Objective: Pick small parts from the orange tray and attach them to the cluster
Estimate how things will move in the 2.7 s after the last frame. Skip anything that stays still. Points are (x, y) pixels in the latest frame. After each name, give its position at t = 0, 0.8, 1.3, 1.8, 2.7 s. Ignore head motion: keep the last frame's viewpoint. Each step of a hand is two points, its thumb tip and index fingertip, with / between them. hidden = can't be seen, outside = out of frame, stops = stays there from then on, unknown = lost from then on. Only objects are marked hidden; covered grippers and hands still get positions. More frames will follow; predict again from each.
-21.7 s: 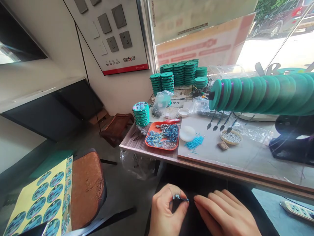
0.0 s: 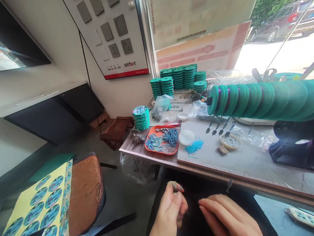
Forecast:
cluster of small gray-blue parts: (177, 187) (176, 191) (181, 195) (179, 194) (173, 186)
left hand: (182, 189)/(185, 194) (183, 190)/(183, 201) (186, 200)/(185, 194) (184, 198)/(185, 198) (182, 186)/(184, 194)

